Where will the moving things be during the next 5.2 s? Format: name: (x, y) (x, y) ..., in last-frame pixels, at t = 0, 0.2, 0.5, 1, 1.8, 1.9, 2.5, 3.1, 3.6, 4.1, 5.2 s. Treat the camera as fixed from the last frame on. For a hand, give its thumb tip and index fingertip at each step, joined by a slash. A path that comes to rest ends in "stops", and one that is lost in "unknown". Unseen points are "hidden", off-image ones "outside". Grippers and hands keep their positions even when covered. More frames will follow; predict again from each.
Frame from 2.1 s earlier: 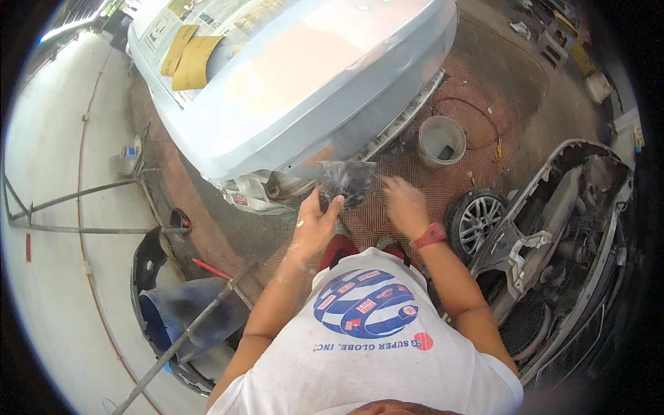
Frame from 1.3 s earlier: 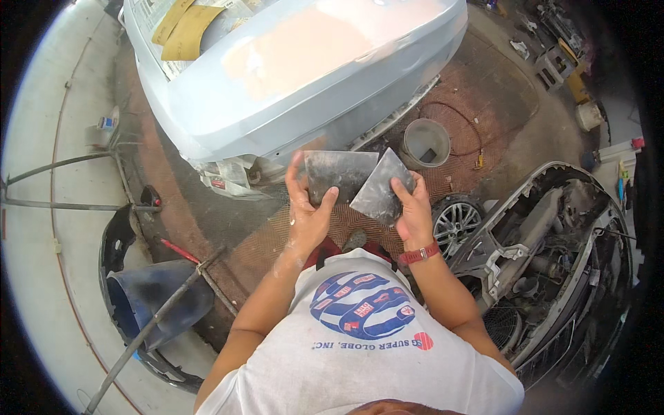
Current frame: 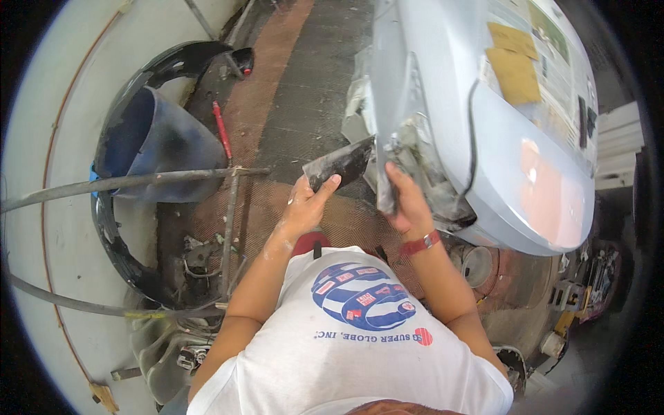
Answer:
metal putty spreader: (339, 164) (291, 142) (255, 119) (255, 57) outside outside outside outside outside outside outside
metal putty spreader: (383, 176) (350, 115) (283, 116) (278, 48) outside (319, 2) outside outside outside outside outside
left hand: (338, 179)/(339, 164) (293, 153)/(302, 149) (243, 116)/(272, 111) (269, 58)/(270, 61) outside outside outside outside outside outside outside
right hand: (393, 165)/(386, 162) (359, 99)/(363, 101) (286, 100)/(293, 99) (280, 40)/(286, 39) outside outside outside outside outside outside outside

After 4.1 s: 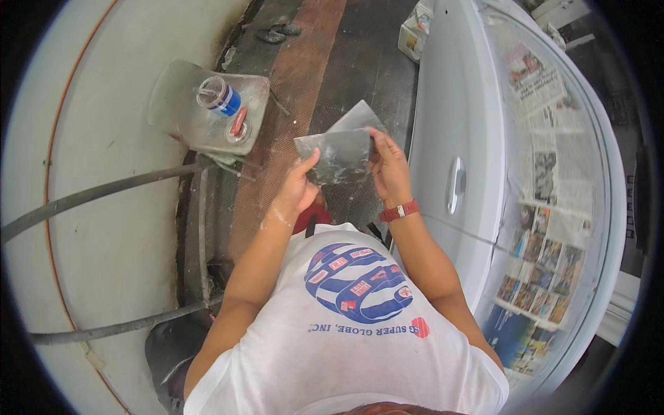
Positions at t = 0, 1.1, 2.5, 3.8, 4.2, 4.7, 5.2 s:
metal putty spreader: (334, 158) (336, 45) (236, 70) (228, 115) stops
metal putty spreader: (359, 120) (333, 23) (221, 86) (213, 119) stops
long metal stirring stick: (209, 91) (209, 91) (209, 91) (214, 95) (213, 93) (218, 90) (223, 95)
left hand: (312, 151)/(325, 144) (338, 34)/(336, 41) (227, 79)/(230, 81) (225, 120)/(224, 119) stops
right hand: (376, 139)/(370, 130) (336, 13)/(331, 13) (223, 71)/(225, 74) (221, 85)/(218, 92) (213, 83)/(212, 87) (214, 87)/(217, 88) (219, 90)/(221, 93)

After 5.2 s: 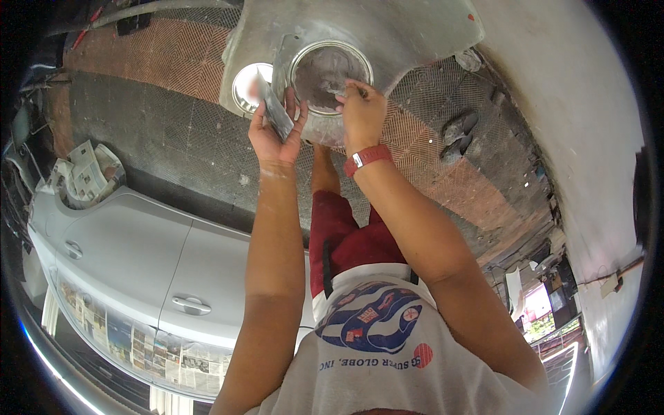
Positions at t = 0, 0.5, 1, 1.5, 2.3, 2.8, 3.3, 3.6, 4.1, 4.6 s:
metal putty spreader: (274, 107) (270, 102) (277, 102) (276, 102) (258, 97) (263, 96) stops
metal putty spreader: (283, 64) (267, 74) (247, 86) (254, 82) (263, 76) (268, 68) stops
long metal stirring stick: (336, 88) (361, 103) (340, 178) (353, 162) (348, 74) (339, 70) (333, 86) (333, 79) (339, 84) (330, 83)
right hand: (349, 86)/(346, 83) (406, 122)/(398, 112) (430, 223)/(418, 216) (433, 218)/(418, 211) (354, 85)/(351, 72) (343, 79)/(340, 71) (340, 80)/(335, 76) (343, 74)/(340, 69) (366, 77)/(361, 74) (332, 77)/(327, 74)

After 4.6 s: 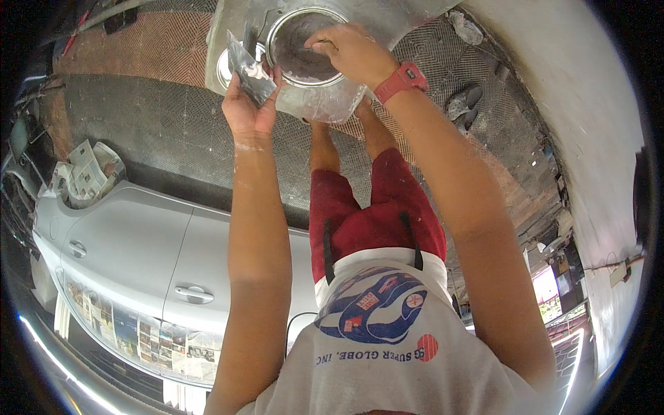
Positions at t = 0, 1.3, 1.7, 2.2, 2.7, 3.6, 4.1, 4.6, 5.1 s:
metal putty spreader: (250, 71) (271, 66) (263, 71) (244, 67) (244, 70) (250, 69) (253, 67) (266, 59) (259, 61)
metal putty spreader: (249, 41) (229, 52) (230, 43) (232, 32) (245, 40) (252, 40) hidden hidden hidden
long metal stirring stick: (309, 49) (347, 87) (340, 101) (353, 64) (324, 55) (319, 48) (364, 49) (339, 92) (347, 101)
left hand: (235, 75)/(249, 59) (234, 71)/(237, 68) (234, 74)/(241, 63) (224, 72)/(236, 53) (235, 75)/(246, 58) (234, 73)/(246, 56) (227, 74)/(239, 62) (234, 61)/(245, 53) (232, 73)/(240, 60)
right hand: (315, 45)/(311, 43) (442, 158)/(428, 137) (423, 177)/(408, 172) (419, 113)/(409, 93) (332, 47)/(332, 50) (330, 39)/(326, 40) (445, 67)/(427, 54) (425, 175)/(410, 167) (439, 195)/(427, 190)

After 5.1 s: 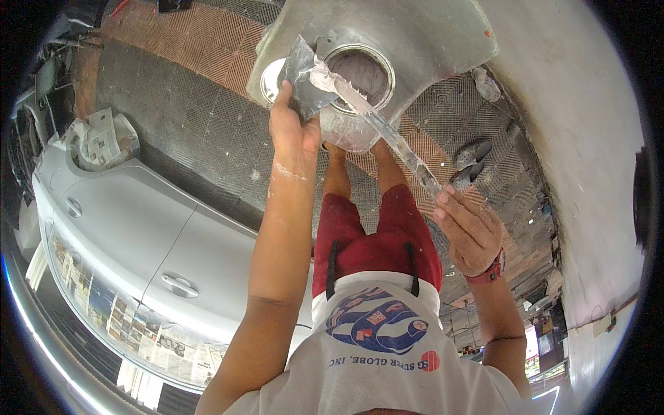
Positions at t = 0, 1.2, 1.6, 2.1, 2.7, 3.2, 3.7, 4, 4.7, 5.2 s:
metal putty spreader: (309, 79) (310, 170) (337, 229) (252, 272) (245, 344) (234, 355) (230, 351) (205, 333) (228, 293) (184, 251)
metal putty spreader: hidden (283, 114) (386, 132) (325, 325) (249, 376) (261, 378) (218, 386) (240, 380) (212, 267) (182, 215)
long metal stirring stick: (384, 129) (376, 98) (370, 99) (360, 100) stops
left hand: (285, 83)/(292, 74) (279, 160)/(291, 139) (299, 227)/(316, 197) (225, 294)/(213, 254) (224, 349)/(217, 328) (214, 360)/(207, 340) (210, 361)/(197, 329) (199, 344)/(191, 322) (208, 300)/(215, 279) (168, 257)/(179, 243)
right hand: (444, 219)/(435, 211) (387, 110)/(389, 98) (387, 155)/(380, 106) (352, 326)/(301, 336) (270, 372)/(235, 376) (258, 387)/(239, 365) (244, 383)/(223, 379) (263, 382)/(243, 381) (224, 279)/(221, 254) (317, 111)/(313, 101)

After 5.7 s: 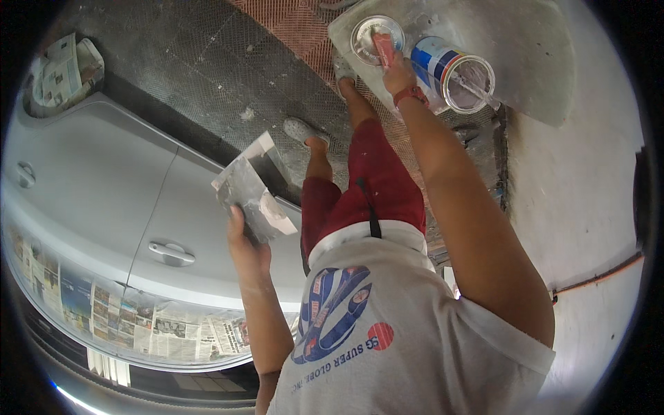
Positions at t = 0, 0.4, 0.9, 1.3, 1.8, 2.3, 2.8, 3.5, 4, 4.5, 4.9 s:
metal putty spreader: (254, 203) (252, 209) (214, 233) (222, 243) (226, 258) (242, 258) (244, 261) (245, 260) (246, 268) (251, 267) (246, 257)
metal putty spreader: (261, 159) (270, 175) (223, 217) (233, 235) (240, 257) (255, 259) (255, 262) (256, 262) (259, 272) (268, 269) (269, 258)
red hardener tube: (385, 50) (351, 112) (278, 263) (280, 291) (270, 296) (267, 294) (262, 294) (261, 289) (265, 282) (270, 287) (279, 316)
left hand: (230, 209)/(243, 192) (229, 216)/(239, 195) (199, 243)/(207, 222) (204, 253)/(212, 231) (206, 264)/(216, 246) (221, 262)/(231, 245) (223, 264)/(234, 248) (226, 266)/(238, 246) (227, 271)/(239, 256) (230, 272)/(241, 250) (223, 261)/(238, 243)
right hand: (385, 68)/(394, 57) (358, 130)/(348, 121) (297, 271)/(290, 258) (288, 301)/(283, 285) (272, 307)/(274, 295) (261, 306)/(271, 288) (262, 304)/(266, 291) (264, 298)/(270, 288) (268, 289)/(274, 279) (272, 292)/(285, 285) (279, 331)/(286, 307)

